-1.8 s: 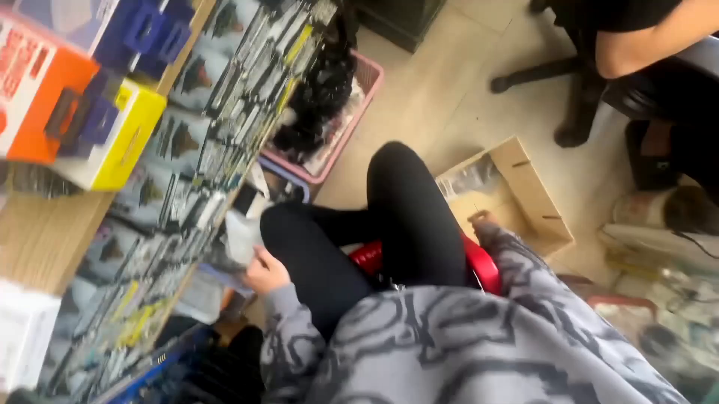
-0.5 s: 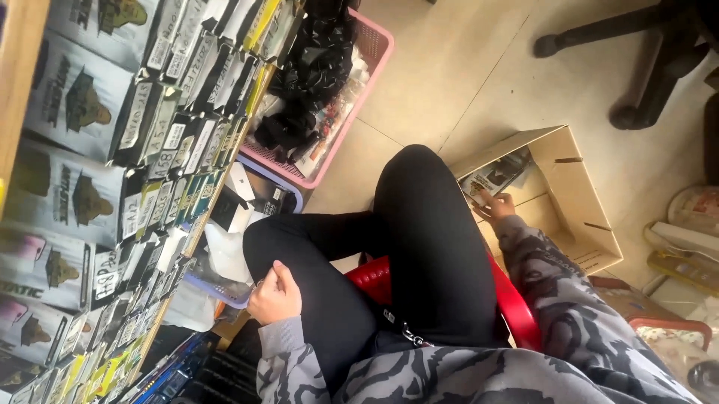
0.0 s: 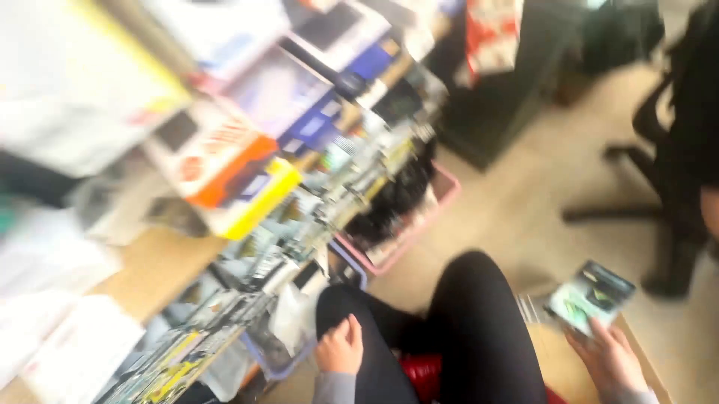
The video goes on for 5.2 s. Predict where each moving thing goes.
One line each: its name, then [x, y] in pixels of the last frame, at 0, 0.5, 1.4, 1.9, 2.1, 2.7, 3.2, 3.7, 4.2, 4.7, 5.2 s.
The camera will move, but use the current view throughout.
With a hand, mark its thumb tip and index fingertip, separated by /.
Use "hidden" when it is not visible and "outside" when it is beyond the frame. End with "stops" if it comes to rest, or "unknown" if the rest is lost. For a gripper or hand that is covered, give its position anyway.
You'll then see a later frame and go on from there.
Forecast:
grey screen protector box: [590, 299] [422, 267] [409, 276] stops
left hand: [353, 319]/[353, 333] [371, 323]/[372, 333] [394, 315]/[387, 300] [394, 312]/[399, 312] [395, 314]/[399, 314] [394, 315]/[399, 309] [396, 316]/[399, 311] [395, 316]/[398, 312] [387, 313]/[395, 307] [396, 317]/[397, 312] [394, 317]/[395, 309]
right hand: [604, 319]/[589, 312] [438, 295]/[429, 288] [412, 308]/[416, 303] [411, 311]/[421, 301] [411, 311]/[420, 302] [409, 313]/[416, 301] [411, 311]/[416, 302] [410, 313]/[417, 306] [408, 315]/[414, 300] stops

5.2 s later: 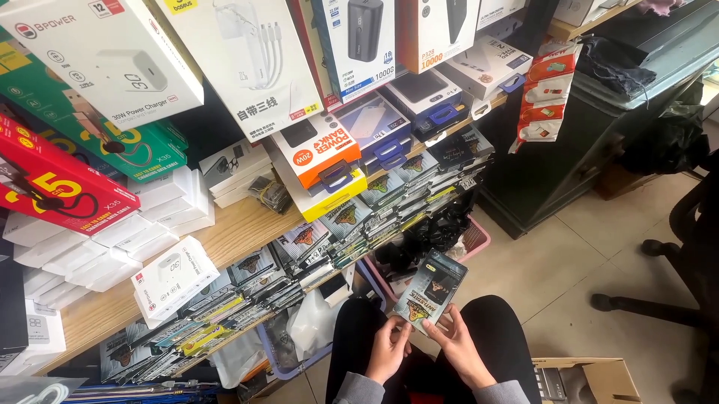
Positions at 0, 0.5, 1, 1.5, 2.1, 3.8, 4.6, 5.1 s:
grey screen protector box: [430, 291] [432, 294] [438, 288] [403, 307] [456, 284] hidden hidden hidden
stack of white sleeves: hidden hidden hidden hidden [400, 314] [396, 337] stops
left hand: [410, 327]/[411, 321] [405, 329]/[412, 324] [413, 328]/[394, 312] [384, 315]/[414, 311] [402, 313]/[393, 301] [381, 315]/[395, 318] [389, 309]/[405, 314] [398, 318]/[416, 334]
right hand: [423, 322]/[429, 309] [428, 319]/[432, 312] [429, 317]/[439, 306] [409, 335]/[412, 324] [434, 311]/[464, 278] outside [385, 389]/[399, 308] [412, 331]/[417, 293]

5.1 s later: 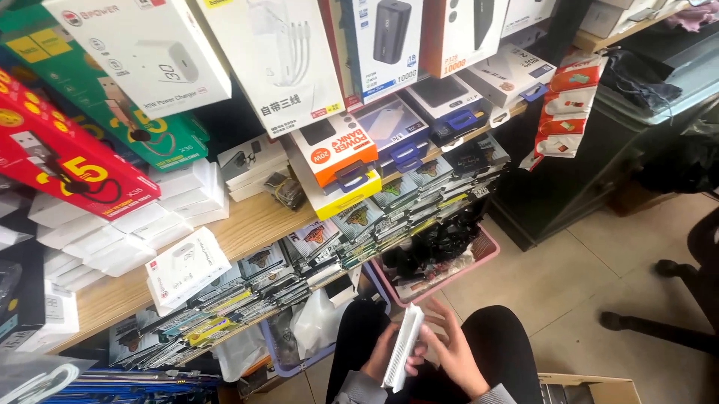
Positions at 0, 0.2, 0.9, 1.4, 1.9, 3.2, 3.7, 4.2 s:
stack of white sleeves: [403, 347] [402, 353] [409, 334] [404, 328] [418, 333] [409, 339] hidden hidden
single white sleeve: hidden hidden hidden [433, 329] [422, 345] [437, 332] [440, 338] hidden
left hand: [406, 324]/[423, 341] [411, 322]/[432, 349] [402, 314]/[416, 319] [407, 309]/[412, 313] [422, 311]/[424, 317] [404, 327]/[418, 321] unknown
right hand: [420, 337]/[427, 300] [419, 332]/[418, 328] [436, 326]/[439, 317] [453, 311]/[451, 313] [427, 329]/[427, 321] [464, 307]/[456, 308] [455, 309]/[453, 318] [468, 303]/[469, 313]

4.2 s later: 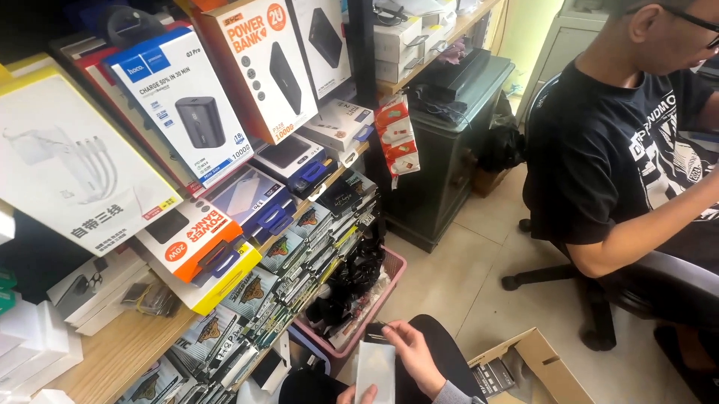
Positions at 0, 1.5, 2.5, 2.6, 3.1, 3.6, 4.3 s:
black screen protector with gold logo: [379, 336] [360, 340] [367, 345] [367, 346] [356, 340] [357, 341] [346, 339]
right hand: [385, 328]/[389, 337] [359, 372]/[342, 361] [355, 374]/[342, 380] [359, 366]/[344, 363] [357, 373]/[341, 352] [366, 344]/[366, 312] [360, 360]/[352, 331]

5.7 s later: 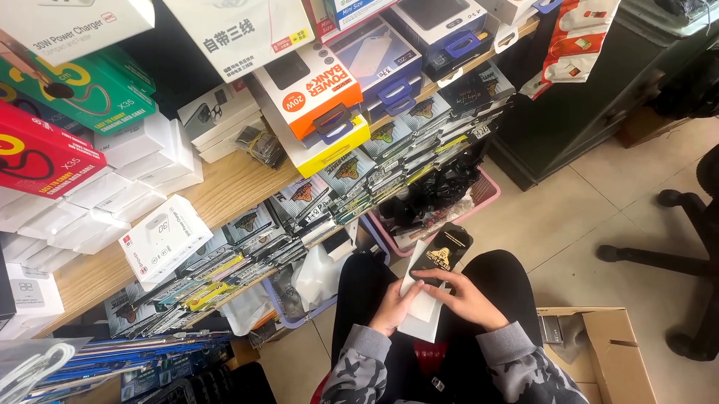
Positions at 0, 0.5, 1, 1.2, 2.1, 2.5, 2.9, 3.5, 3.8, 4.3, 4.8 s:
stack of white sleeves: [420, 315] [421, 318] [421, 317] [421, 317] [420, 316] [417, 307] [422, 319] [420, 315] [422, 315] [421, 304] [416, 291]
black screen protector with gold logo: [440, 256] [444, 261] [442, 258] [442, 259] [442, 259] [430, 251] [445, 266] [442, 258] [442, 258] [446, 254] [463, 244]
right hand: [425, 285]/[412, 274] [438, 268]/[442, 237] [431, 278]/[420, 262] [447, 260]/[459, 227] [459, 254]/[465, 227] [426, 285]/[413, 265] [458, 254]/[457, 231] [433, 275]/[419, 265] [459, 255]/[478, 224] [446, 254]/[446, 250] [468, 247]/[470, 234]

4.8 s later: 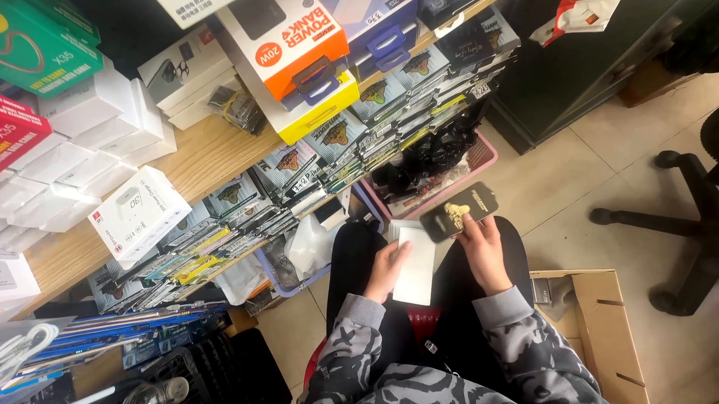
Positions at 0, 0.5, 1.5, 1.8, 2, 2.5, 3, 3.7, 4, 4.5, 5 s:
single white sleeve: [415, 266] [416, 269] [419, 274] [417, 276] [418, 275] [414, 276] [445, 266] [593, 378] [538, 367] hidden hidden
black screen protector with gold logo: [458, 212] [455, 210] [442, 224] [435, 230] [429, 236] [424, 237] hidden hidden hidden hidden hidden
left hand: [413, 246]/[419, 247] [416, 249]/[420, 252] [417, 249]/[421, 256] [420, 252]/[423, 257] [419, 251]/[423, 257] [417, 248]/[421, 254] [409, 245]/[412, 243] [425, 248]/[422, 245] [424, 249]/[422, 246] [418, 246]/[418, 243] [402, 246]/[404, 240]
right hand: [463, 215]/[465, 201] [464, 217]/[463, 205] [450, 221]/[444, 215] [441, 230]/[457, 195] [440, 231]/[448, 205] [427, 243]/[427, 238] [470, 250]/[475, 239] [583, 367]/[592, 363] [546, 381]/[550, 373] [538, 362]/[548, 357] [501, 223]/[498, 213]

